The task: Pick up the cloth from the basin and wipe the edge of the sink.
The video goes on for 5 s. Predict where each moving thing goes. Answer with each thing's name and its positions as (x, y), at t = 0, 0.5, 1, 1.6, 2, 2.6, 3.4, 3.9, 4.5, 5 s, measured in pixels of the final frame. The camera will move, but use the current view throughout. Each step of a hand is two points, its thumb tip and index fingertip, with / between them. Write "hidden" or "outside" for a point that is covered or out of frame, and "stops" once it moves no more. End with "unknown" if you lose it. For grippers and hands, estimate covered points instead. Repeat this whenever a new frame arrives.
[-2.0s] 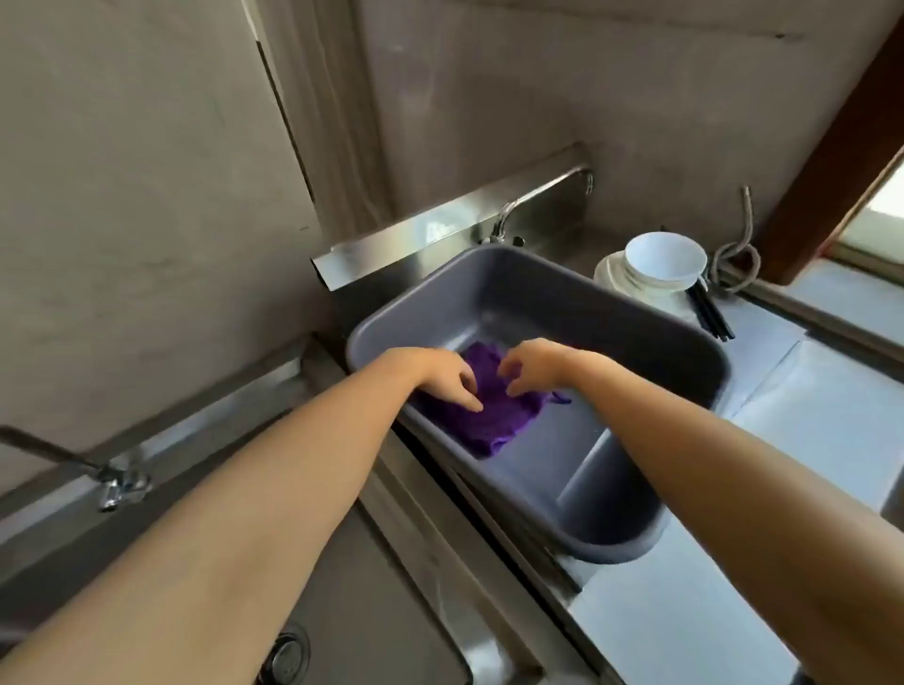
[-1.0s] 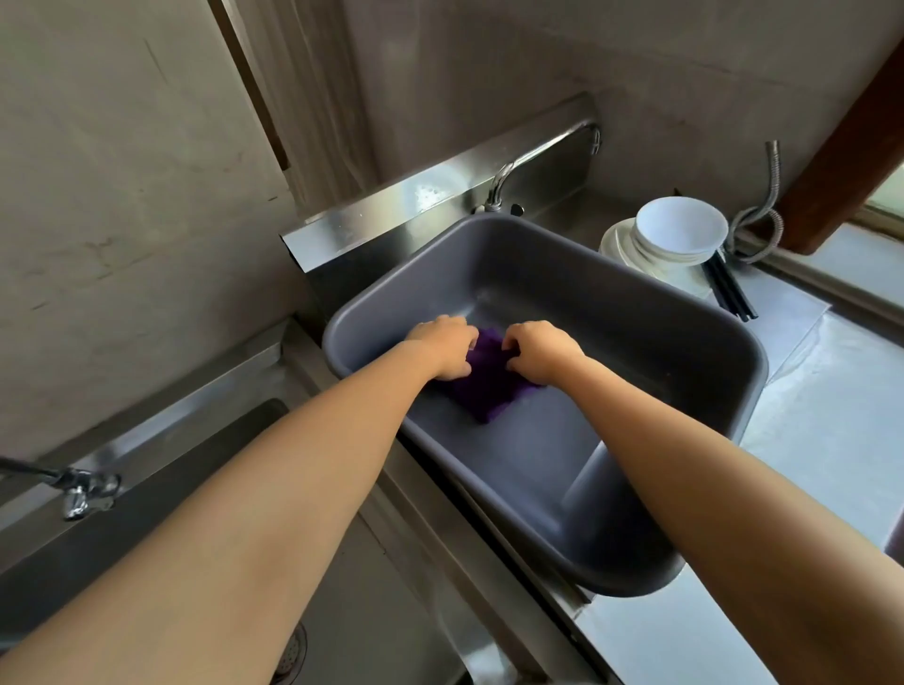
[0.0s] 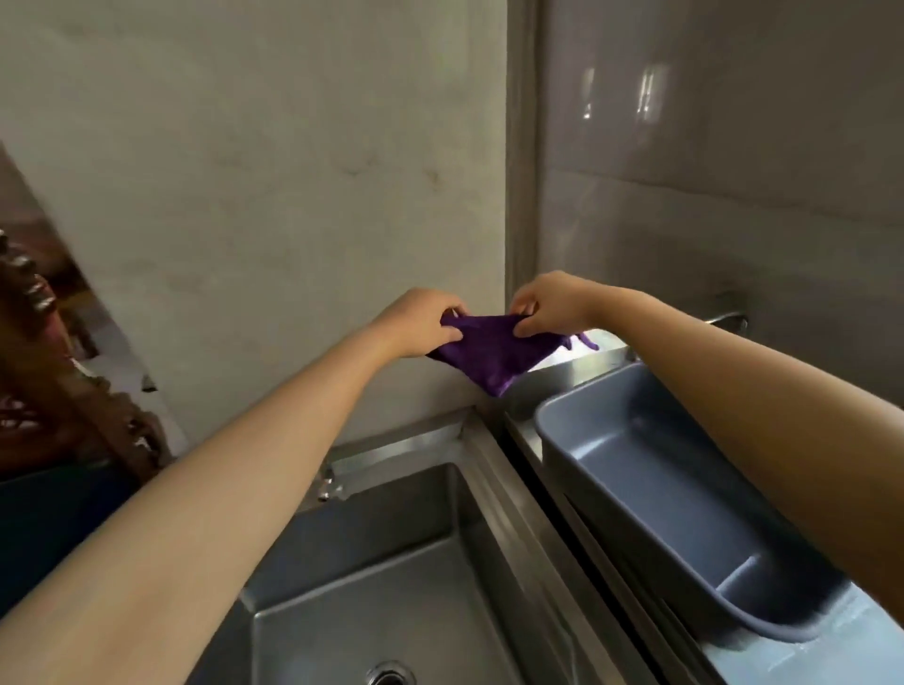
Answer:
purple cloth: (493, 349) (246, 479) (65, 650) outside (139, 624) (180, 530) (170, 540) (184, 504) (157, 527) (149, 555)
left hand: (460, 334)/(469, 321) (198, 481)/(209, 455) (3, 679)/(25, 638) outside (88, 631)/(110, 611) (148, 524)/(158, 511) (155, 559)/(123, 536) (152, 576)/(144, 553) (151, 573)/(146, 552) (142, 635)/(131, 627)
right hand: (515, 328)/(511, 323) (265, 445)/(265, 436) (89, 602)/(100, 592) (147, 665)/(150, 657) (167, 587)/(168, 583) (204, 506)/(215, 498) (174, 552)/(192, 531) (196, 512)/(192, 488) (161, 536)/(160, 516) (162, 563)/(157, 539)

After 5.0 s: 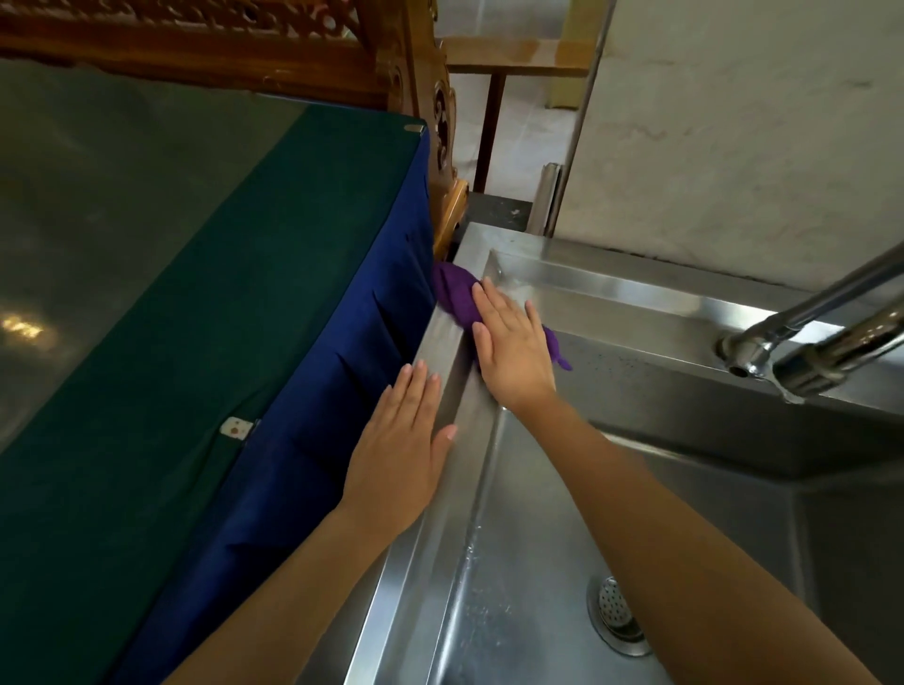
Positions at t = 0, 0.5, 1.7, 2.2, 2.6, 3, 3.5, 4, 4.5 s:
purple cloth: (466, 299) (459, 362) (501, 278) (457, 364) (419, 476) (412, 498) (383, 568) outside outside
left hand: (450, 416)/(428, 381) (451, 464)/(430, 388) (447, 480)/(416, 421) (446, 493)/(419, 418) (417, 549)/(403, 472) outside/(335, 609) outside/(332, 612) outside outside
right hand: (478, 321)/(477, 282) (468, 381)/(473, 342) (513, 289)/(512, 270) (473, 389)/(470, 354) (436, 509)/(432, 467) (414, 519)/(431, 477) (394, 604)/(408, 553) outside outside

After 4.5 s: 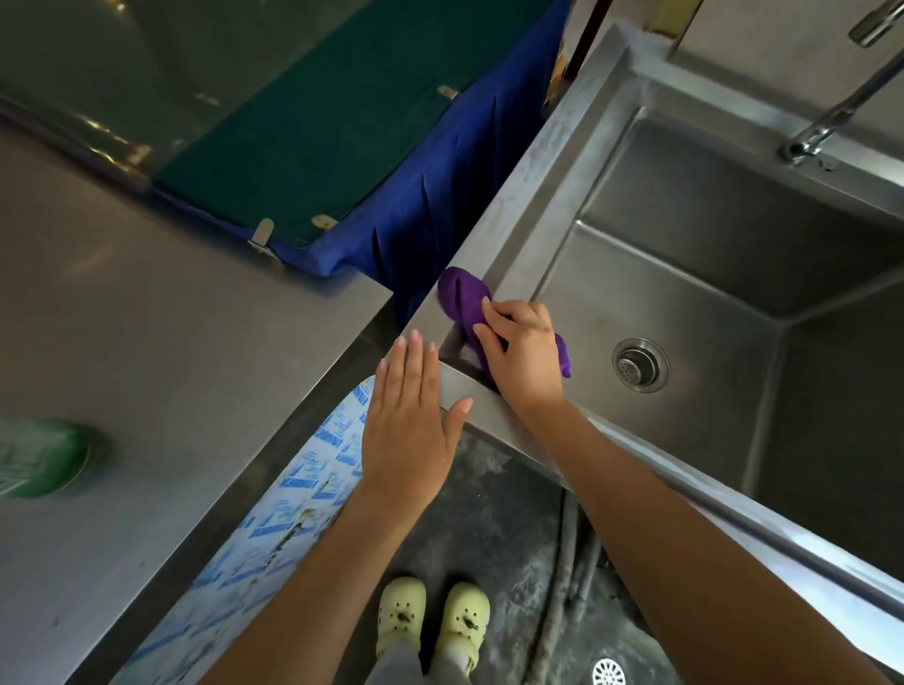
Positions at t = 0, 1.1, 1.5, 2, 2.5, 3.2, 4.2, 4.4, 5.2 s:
purple cloth: (470, 308) (468, 272) (524, 188) (566, 121) (574, 110) (563, 121) (452, 318) (447, 340) (535, 392)
left hand: (463, 388)/(424, 346) (473, 347)/(440, 313) (515, 261)/(488, 217) (540, 214)/(519, 169) (546, 214)/(519, 172) (540, 219)/(508, 195) (452, 407)/(414, 365) (456, 411)/(416, 366) (484, 432)/(448, 370)
right hand: (483, 323)/(486, 301) (467, 274)/(454, 254) (524, 187)/(516, 169) (569, 115)/(565, 104) (578, 104)/(572, 92) (565, 122)/(561, 106) (449, 325)/(431, 304) (446, 346)/(425, 327) (499, 378)/(494, 365)

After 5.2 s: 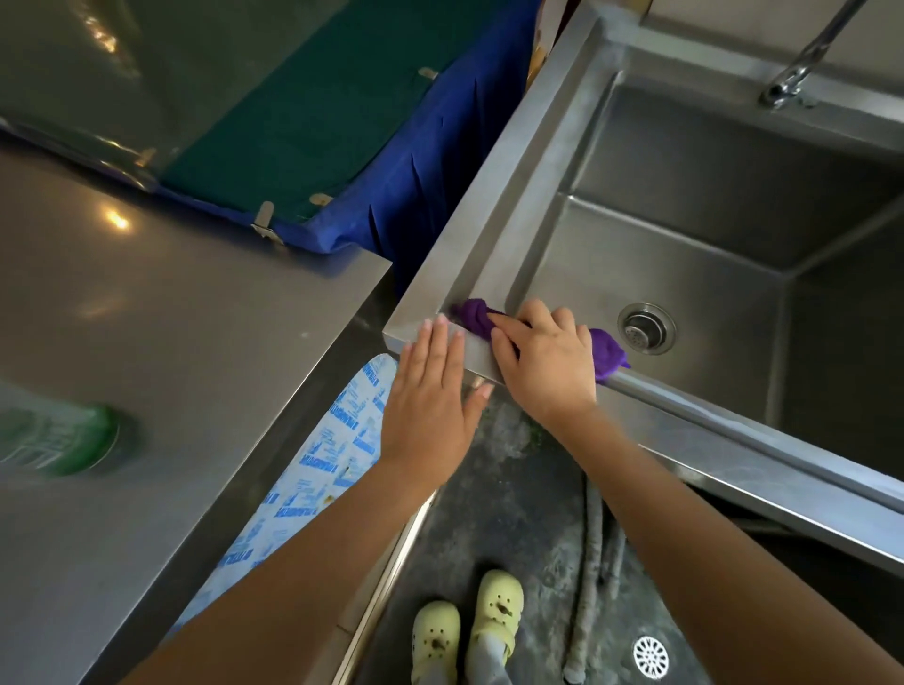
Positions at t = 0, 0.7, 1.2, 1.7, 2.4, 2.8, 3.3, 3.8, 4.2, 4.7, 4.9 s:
purple cloth: (537, 339) (594, 372) (727, 434) (749, 451) outside outside outside outside outside outside outside
left hand: (490, 376)/(451, 327) (534, 391)/(504, 333) (550, 394)/(518, 336) (758, 454)/(742, 396) outside outside outside outside outside outside outside
right hand: (500, 326)/(495, 319) (548, 352)/(549, 343) (662, 394)/(673, 400) (901, 523)/outside outside outside outside outside outside outside outside

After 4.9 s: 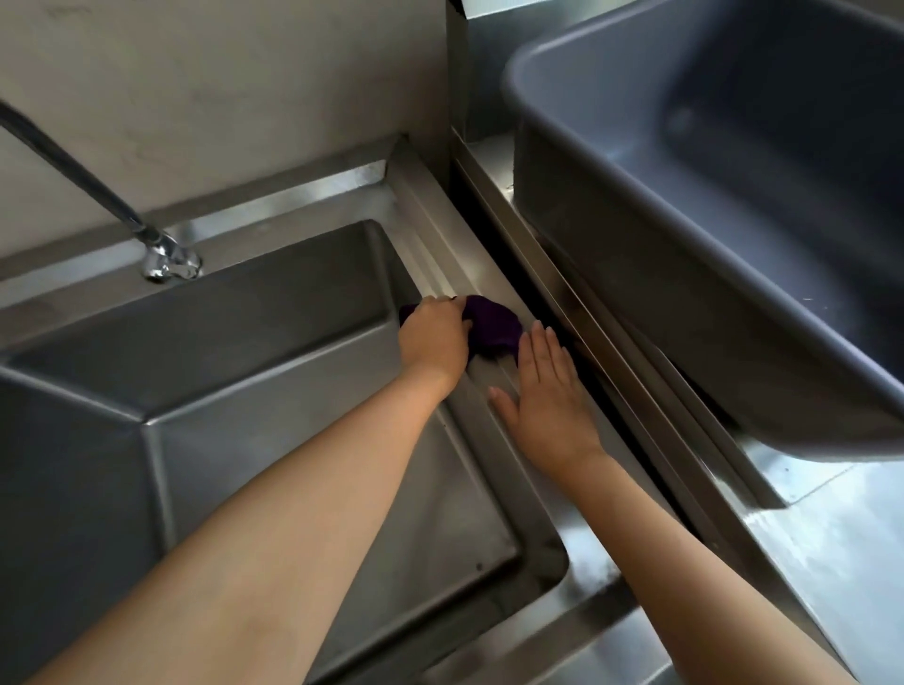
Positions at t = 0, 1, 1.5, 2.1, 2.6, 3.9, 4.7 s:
purple cloth: (482, 325) (435, 246) (411, 219) (332, 216) (266, 187) (370, 168) (384, 240)
left hand: (462, 313)/(463, 300) (416, 237)/(416, 230) (403, 219)/(396, 200) (318, 218)/(315, 214) (259, 269)/(225, 240) (330, 244)/(291, 204) (330, 246)/(294, 207)
right hand: (491, 381)/(528, 326) (442, 272)/(470, 228) (419, 238)/(432, 195) (324, 207)/(342, 191) (261, 204)/(259, 157) (357, 183)/(367, 151) (382, 266)/(378, 232)

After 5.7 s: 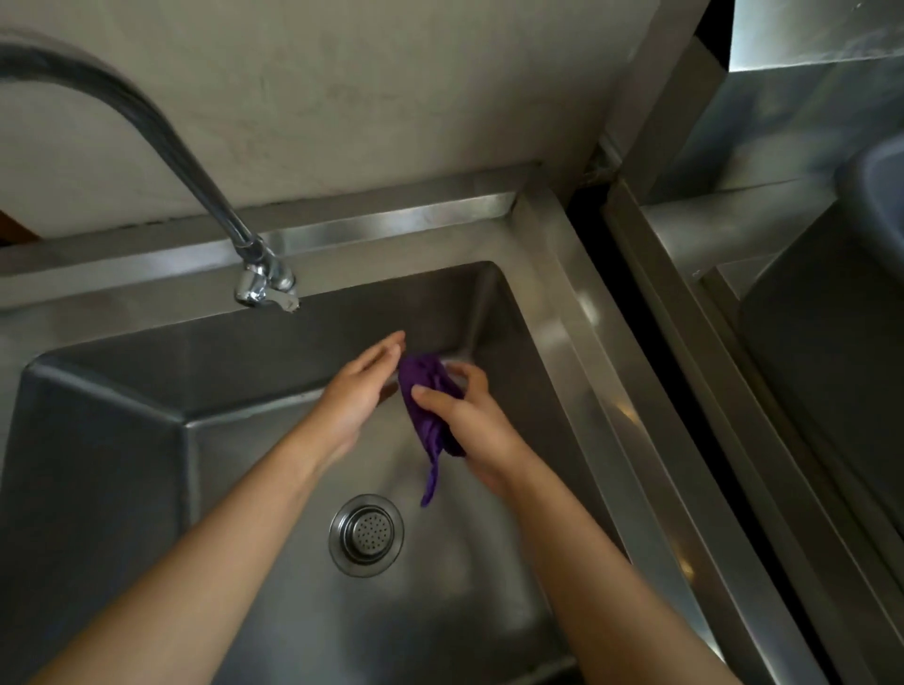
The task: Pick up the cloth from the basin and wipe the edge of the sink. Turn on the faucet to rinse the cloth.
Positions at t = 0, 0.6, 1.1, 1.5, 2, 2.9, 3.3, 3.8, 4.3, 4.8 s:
purple cloth: (431, 403) (275, 421) (187, 497) (162, 492) (163, 481) (227, 458) (243, 449) (262, 436) (267, 430) (273, 425)
chrome faucet handle: (282, 299) (282, 299) (282, 299) (264, 296) stops
left hand: (400, 348)/(409, 331) (240, 376)/(273, 385) (166, 476)/(162, 467) (139, 468)/(131, 457) (137, 460)/(126, 448) (204, 444)/(202, 430) (220, 446)/(229, 428) (239, 435)/(244, 418) (243, 428)/(247, 411) (249, 425)/(251, 406)
right hand: (411, 391)/(438, 367) (274, 405)/(284, 404) (263, 346)/(285, 372) (247, 281)/(276, 328) (246, 285)/(268, 316) (246, 290)/(255, 305) (249, 291)/(257, 306) (253, 292)/(258, 303) (250, 295)/(252, 308) (239, 279)/(259, 305)

